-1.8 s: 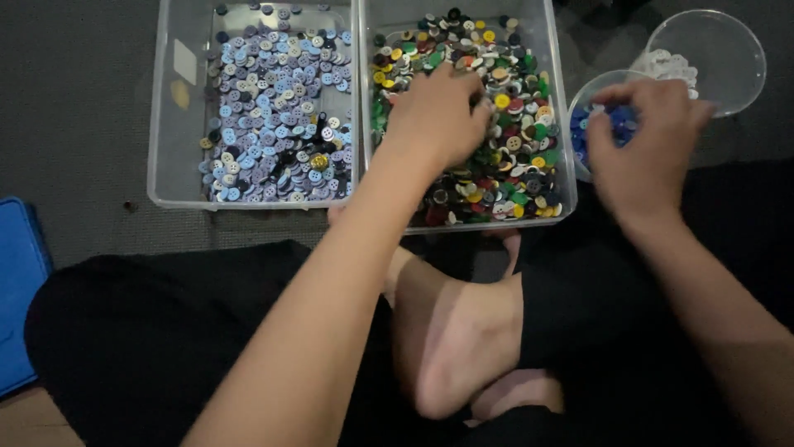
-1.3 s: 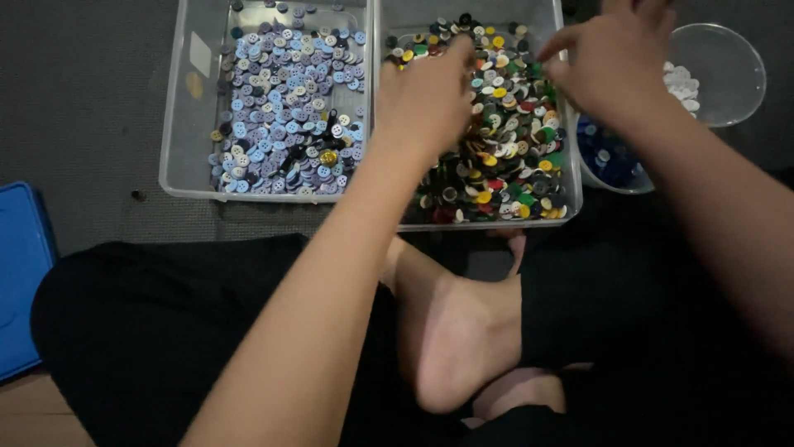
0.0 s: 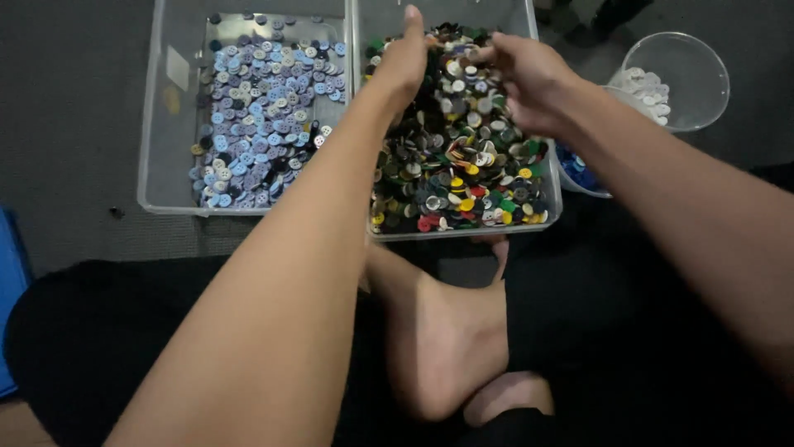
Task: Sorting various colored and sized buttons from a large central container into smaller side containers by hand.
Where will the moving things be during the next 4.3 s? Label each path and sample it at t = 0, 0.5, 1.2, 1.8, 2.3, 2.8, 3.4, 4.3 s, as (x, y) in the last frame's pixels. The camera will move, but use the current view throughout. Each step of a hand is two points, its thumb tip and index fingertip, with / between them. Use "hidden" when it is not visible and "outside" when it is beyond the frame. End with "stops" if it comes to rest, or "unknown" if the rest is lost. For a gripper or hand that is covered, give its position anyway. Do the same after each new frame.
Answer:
handful of mixed buttons: (462, 84) (491, 154) hidden hidden hidden hidden hidden hidden
small bluish button: hidden hidden hidden hidden hidden hidden (472, 159) (493, 165)
left hand: (409, 13)/(441, 43) (454, 95)/(474, 130) (388, 177)/(399, 168) (399, 233)/(394, 215) (366, 203)/(368, 192) (355, 214)/(354, 202) (410, 221)/(406, 210) (430, 188)/(421, 191)
right hand: (501, 36)/(466, 66) (534, 115)/(503, 140) (484, 229)/(484, 210) (483, 231)/(490, 223) (481, 184)/(468, 173) (448, 191)/(432, 177) (475, 165)/(468, 175) (502, 163)/(486, 155)

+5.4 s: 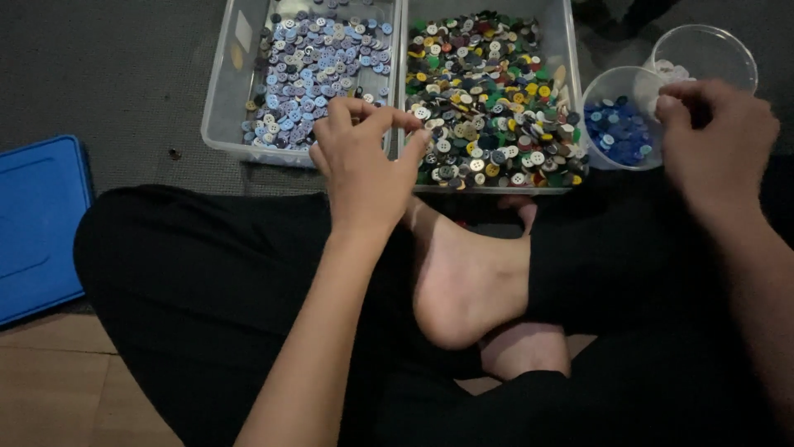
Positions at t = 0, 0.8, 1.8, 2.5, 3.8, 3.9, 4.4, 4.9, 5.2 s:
left hand: (424, 138)/(414, 135) (439, 190)/(407, 141) (432, 151)/(417, 139) (442, 110)/(431, 122) (452, 143)/(439, 115) (467, 172)/(441, 124) (461, 129)/(446, 110) (446, 134)/(452, 107) (445, 131)/(449, 109)
right hand: (676, 101)/(677, 94) (533, 143)/(536, 122) (558, 142)/(550, 124) (541, 133)/(538, 118) (630, 114)/(631, 98) (587, 112)/(590, 99) (545, 135)/(546, 112) (501, 142)/(502, 121) (515, 136)/(512, 127)

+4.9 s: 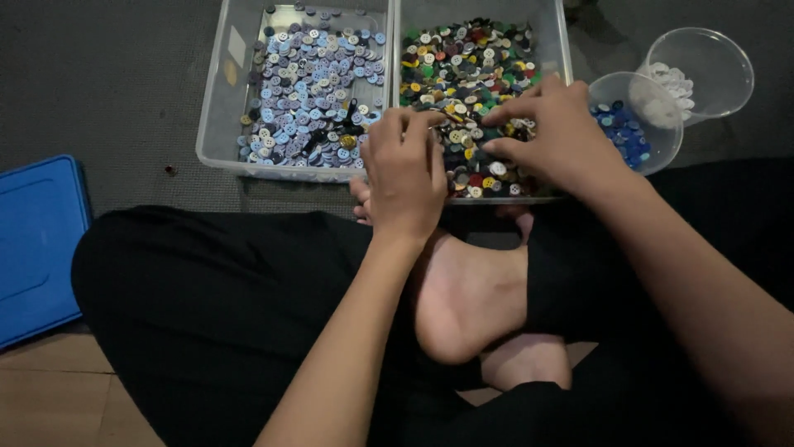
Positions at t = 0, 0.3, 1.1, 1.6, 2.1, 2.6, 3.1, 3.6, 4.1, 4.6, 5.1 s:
blue button: hidden (493, 135) (549, 94) hidden hidden hidden hidden hidden hidden hidden hidden
left hand: (434, 146)/(439, 119) (434, 142)/(437, 120) (460, 126)/(463, 99) (499, 152)/(487, 116) (490, 132)/(494, 102) (429, 125)/(417, 115) (435, 210)/(424, 194) (440, 204)/(424, 188) (405, 130)/(396, 108) (410, 123)/(408, 113) (412, 122)/(403, 118)
right hand: (491, 150)/(491, 129) (505, 144)/(502, 135) (563, 95)/(550, 100) (650, 109)/(661, 97) (580, 189)/(575, 151) (541, 143)/(538, 124) (485, 182)/(496, 161) (518, 123)/(521, 107) (443, 95)/(420, 94) (458, 91)/(454, 87) (428, 84)/(414, 65)

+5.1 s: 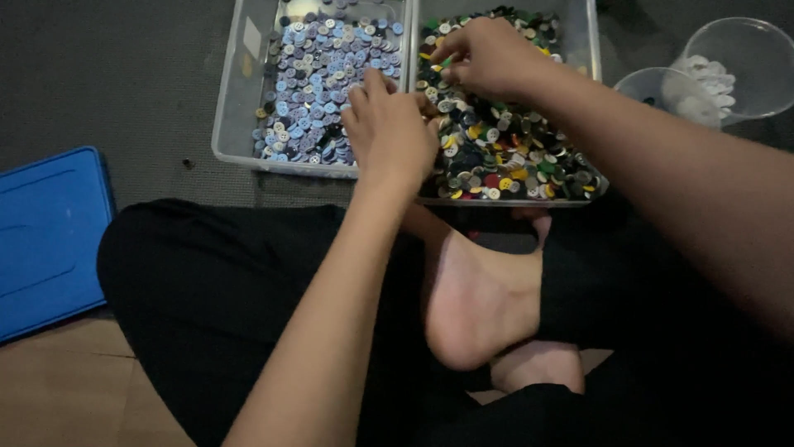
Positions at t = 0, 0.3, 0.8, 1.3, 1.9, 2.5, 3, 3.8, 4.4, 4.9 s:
left hand: (432, 120)/(423, 115) (429, 124)/(423, 116) (428, 129)/(420, 113) (433, 140)/(428, 144) (474, 114)/(462, 109) (424, 131)/(414, 101) (462, 155)/(454, 144) (443, 109)/(412, 101) (416, 110)/(415, 97) (491, 77)/(491, 84)
right hand: (451, 81)/(437, 60) (451, 86)/(437, 75) (504, 93)/(491, 83) (523, 87)/(523, 80) (496, 114)/(490, 104) (471, 112)/(455, 97) (505, 70)/(496, 80) (538, 119)/(525, 115) (534, 130)/(518, 125) (516, 82)/(509, 86)

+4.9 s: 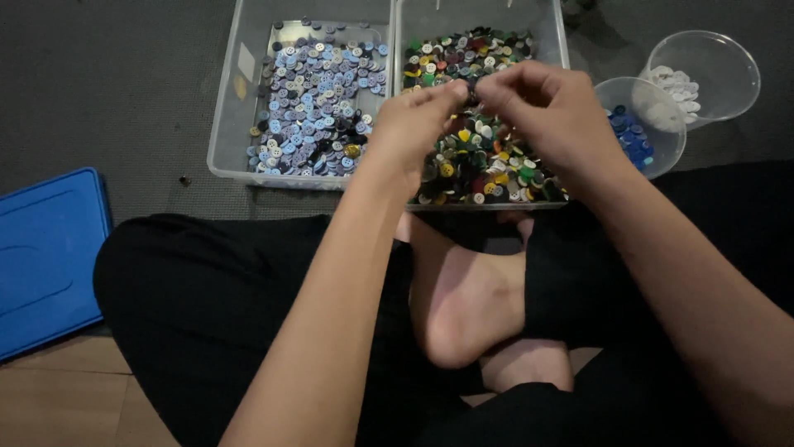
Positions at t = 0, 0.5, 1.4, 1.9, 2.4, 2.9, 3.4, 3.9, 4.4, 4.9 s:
dark round button: (471, 88) (553, 73) (546, 103) hidden hidden hidden hidden hidden hidden hidden
left hand: (463, 90)/(465, 97) (445, 118)/(445, 112) (427, 137)/(439, 126) (434, 140)/(445, 134) (436, 153)/(440, 141) (441, 165)/(432, 154) (418, 131)/(423, 103) (439, 131)/(435, 122) (420, 142)/(399, 101) (422, 146)/(405, 131)
right hand: (486, 94)/(480, 98) (570, 75)/(555, 79) (554, 89)/(544, 100) (531, 64)/(522, 56) (514, 104)/(499, 97) (518, 130)/(499, 121) (527, 124)/(506, 115) (523, 129)/(505, 118) (522, 123)/(506, 120) (522, 128)/(503, 126)

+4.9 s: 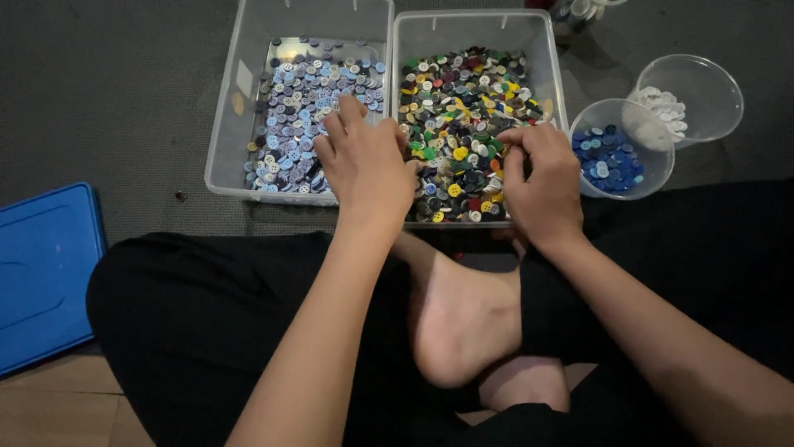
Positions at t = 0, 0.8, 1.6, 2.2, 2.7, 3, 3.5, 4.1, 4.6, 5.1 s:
left hand: (416, 161)/(400, 146) (413, 176)/(410, 165) (459, 167)/(457, 170) (426, 180)/(410, 163) (429, 177)/(412, 168) (429, 172)/(412, 169) (471, 141)/(481, 147) (413, 161)/(418, 139) (443, 144)/(440, 148) (483, 145)/(485, 151)
right hand: (515, 145)/(496, 142) (516, 144)/(498, 144) (477, 161)/(480, 155) (611, 122)/(615, 99) (566, 139)/(565, 111) (563, 139)/(561, 112) (519, 130)/(500, 123) (639, 128)/(660, 104) (608, 130)/(617, 100) (520, 138)/(516, 129)

